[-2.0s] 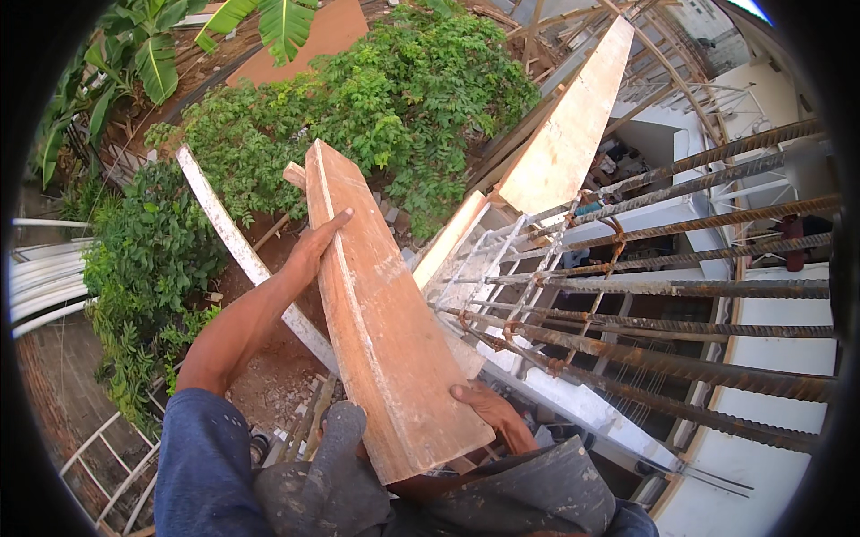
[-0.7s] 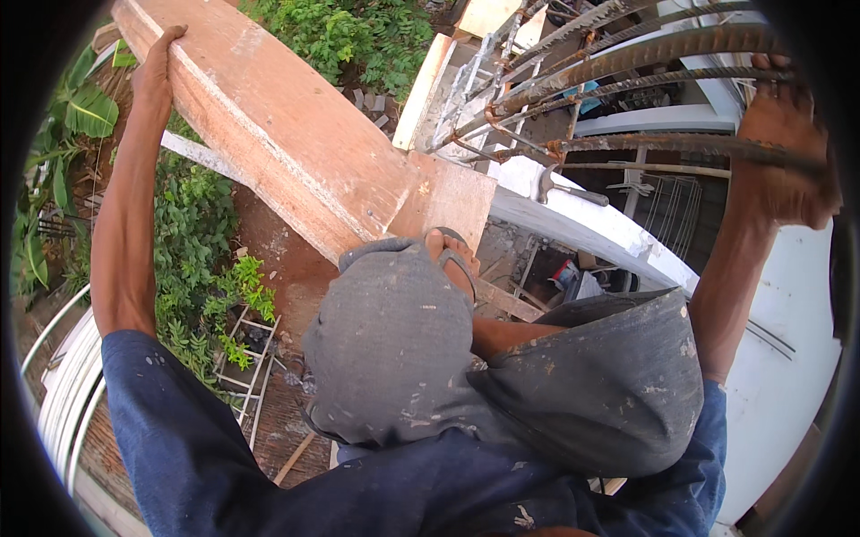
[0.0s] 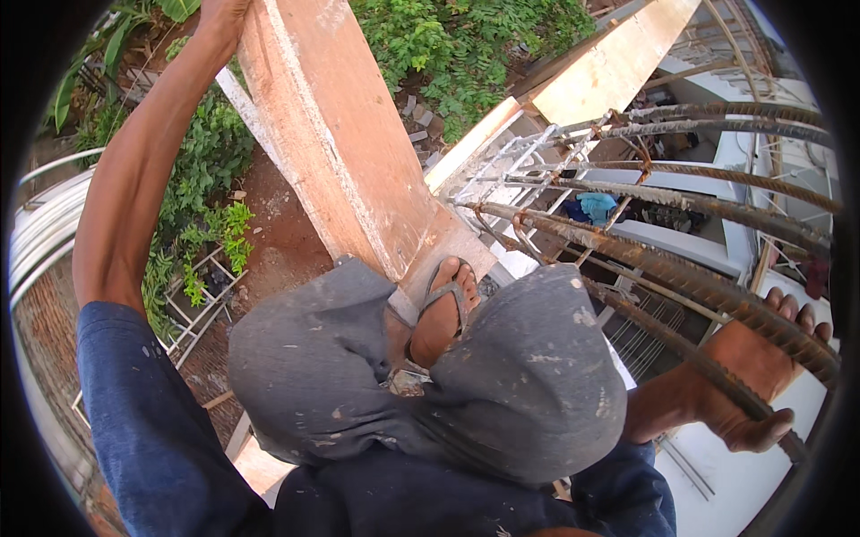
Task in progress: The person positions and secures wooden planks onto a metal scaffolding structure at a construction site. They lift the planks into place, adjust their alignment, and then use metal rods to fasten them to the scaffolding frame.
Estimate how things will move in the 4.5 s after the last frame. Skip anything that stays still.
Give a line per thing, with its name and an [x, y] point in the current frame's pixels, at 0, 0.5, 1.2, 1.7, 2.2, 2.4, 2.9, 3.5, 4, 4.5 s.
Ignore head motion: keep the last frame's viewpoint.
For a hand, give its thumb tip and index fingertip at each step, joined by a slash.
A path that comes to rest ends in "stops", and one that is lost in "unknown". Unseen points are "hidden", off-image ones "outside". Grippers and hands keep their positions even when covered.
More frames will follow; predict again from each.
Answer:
long reddish plywood formwork plank: [312, 74] [337, 36] [395, 40] [389, 28] [391, 33] [394, 31] [379, 39] [364, 20] [342, 52] [346, 58]
left hand: outside outside outside [338, 2]/[324, 6] [345, 6]/[319, 8] [342, 7]/[324, 6] [324, 6]/[321, 10] [328, 21]/[326, 31] [306, 57]/[310, 63] [301, 49]/[308, 55]
right hand: [781, 427]/[816, 320] [770, 435]/[816, 324] [796, 434]/[823, 357] [688, 367]/[667, 323] [427, 222]/[439, 178] [438, 176]/[470, 140] [407, 188]/[440, 148] [407, 175]/[438, 150] [419, 182]/[436, 158] [398, 186]/[434, 156]

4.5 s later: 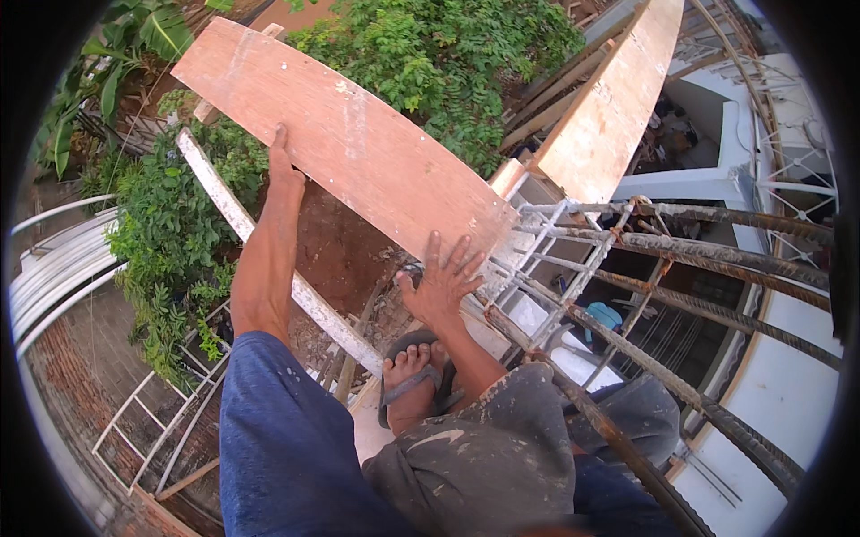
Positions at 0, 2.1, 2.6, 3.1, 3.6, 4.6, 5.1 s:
long reddish plywood formwork plank: [329, 132] [337, 135] [330, 117] [334, 122] [337, 130] [331, 119] [334, 114]
left hand: [281, 123]/[291, 125] [291, 130]/[305, 130] [298, 124]/[309, 133] [301, 128]/[307, 145] [299, 130]/[310, 134] [310, 130]/[318, 135] [317, 131]/[320, 135]
right hand: [402, 273]/[437, 236] [431, 239]/[502, 237] [435, 235]/[502, 236] [435, 237]/[502, 230] [429, 238]/[499, 234] [461, 228]/[498, 234] [477, 231]/[499, 235]

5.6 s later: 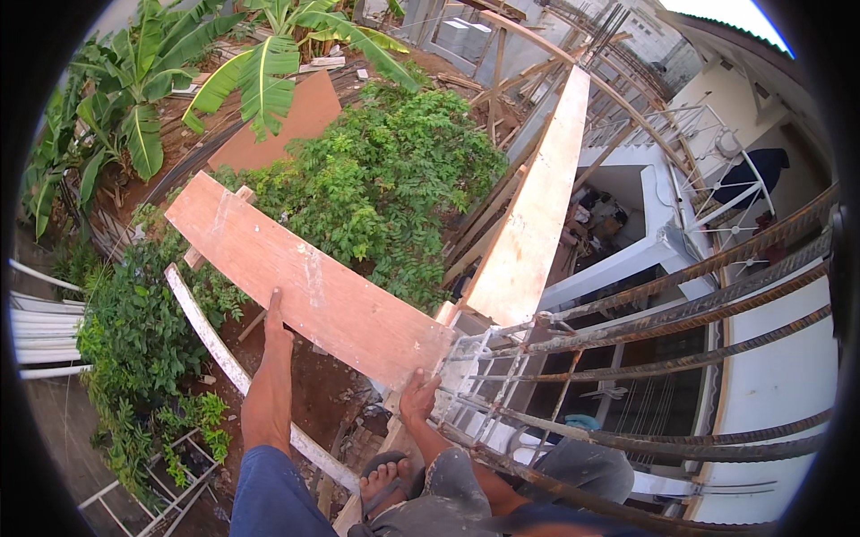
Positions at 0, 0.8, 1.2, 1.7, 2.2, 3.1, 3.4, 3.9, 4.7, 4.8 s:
left hand: [277, 288]/[284, 289] [274, 291]/[279, 300] [283, 293]/[289, 293] [302, 306]/[305, 305] [314, 309]/[309, 309] [318, 310]/[319, 308] [317, 314]/[317, 311] [310, 313]/[304, 312] [318, 311]/[314, 313] [317, 310]/[313, 314]

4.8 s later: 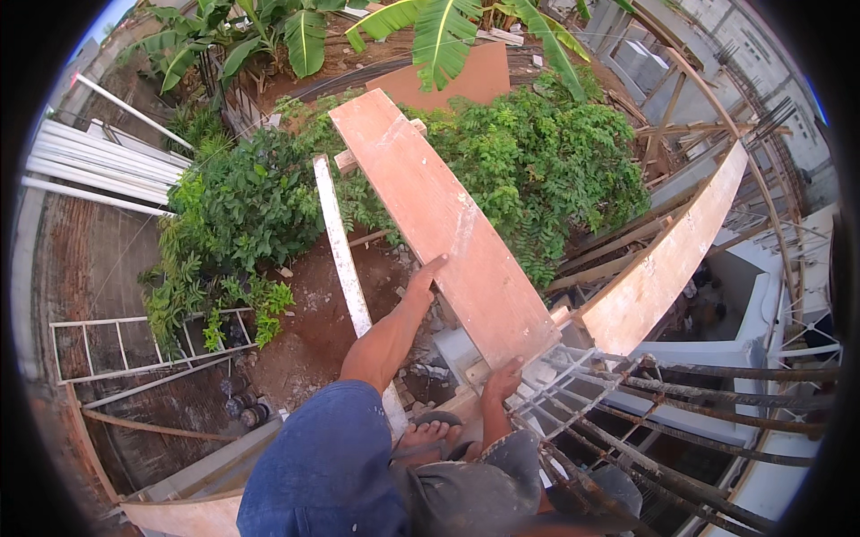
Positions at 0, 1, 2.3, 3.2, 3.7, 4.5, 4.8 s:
right hand: [519, 356]/[511, 363] [535, 346]/[520, 366] [524, 356]/[519, 365] [526, 351]/[515, 360] stops

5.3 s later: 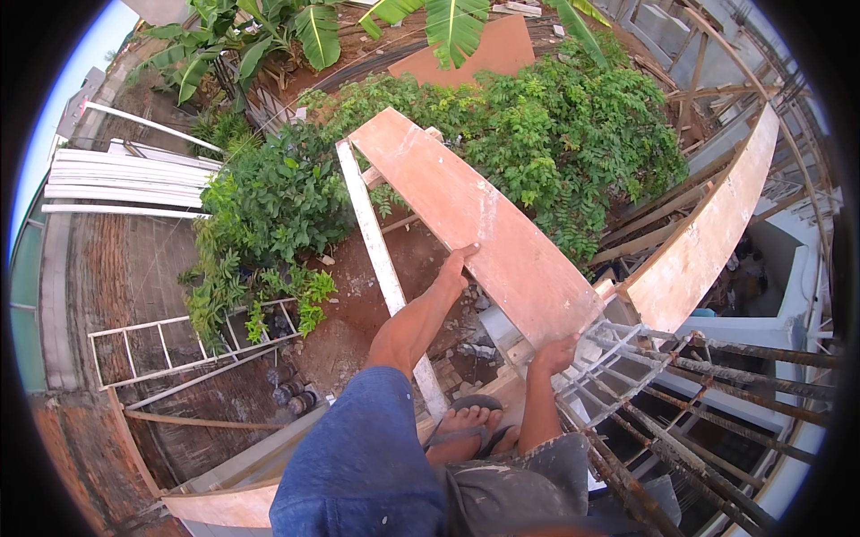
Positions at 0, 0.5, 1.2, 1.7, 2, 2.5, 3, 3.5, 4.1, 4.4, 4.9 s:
long reddish plywood formwork plank: [470, 217] [478, 193] [479, 190] [480, 186] [480, 187] [482, 184] [502, 172] stops
left hand: [478, 245]/[479, 244] [483, 231]/[482, 229] [483, 230]/[481, 222] [481, 231]/[479, 223] [481, 231]/[479, 224] [483, 230]/[481, 225] [508, 233]/[499, 216] [513, 233]/[497, 214] [511, 235]/[498, 216] [512, 234]/[495, 215] [513, 234]/[505, 220]
right hand: [578, 332]/[567, 335] [569, 329]/[559, 337] [562, 335]/[549, 339] [562, 340]/[549, 341] [562, 340]/[550, 340] [563, 343]/[552, 343] [566, 348]/[554, 347] [570, 348]/[555, 349] [568, 346]/[553, 349] [566, 345]/[552, 348] [568, 347]/[553, 355]

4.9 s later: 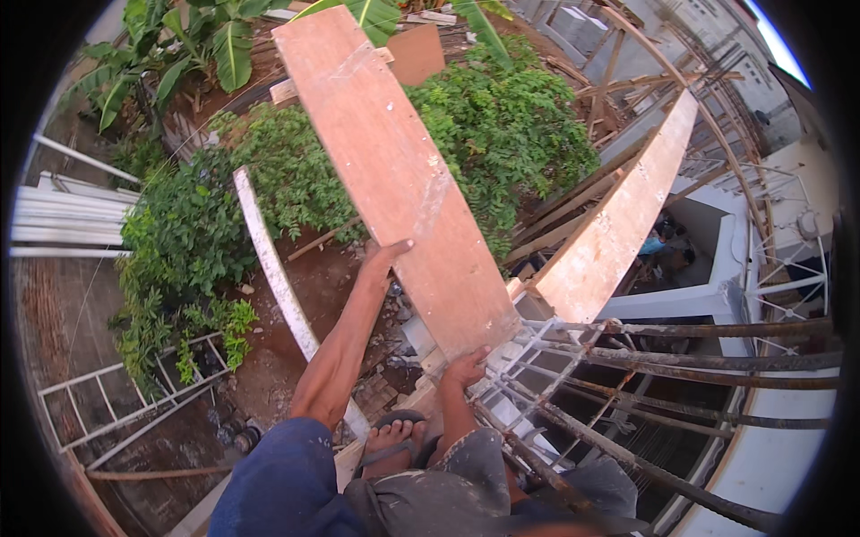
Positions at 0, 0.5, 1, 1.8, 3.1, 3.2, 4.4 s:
long reddish plywood formwork plank: [400, 185] [390, 189] [388, 198] [389, 200] stops
left hand: [410, 246]/[403, 233] [404, 239]/[405, 237] [398, 234]/[402, 237] [397, 237]/[401, 243] [393, 239]/[397, 240] [391, 243]/[393, 244] [392, 240]/[386, 244]

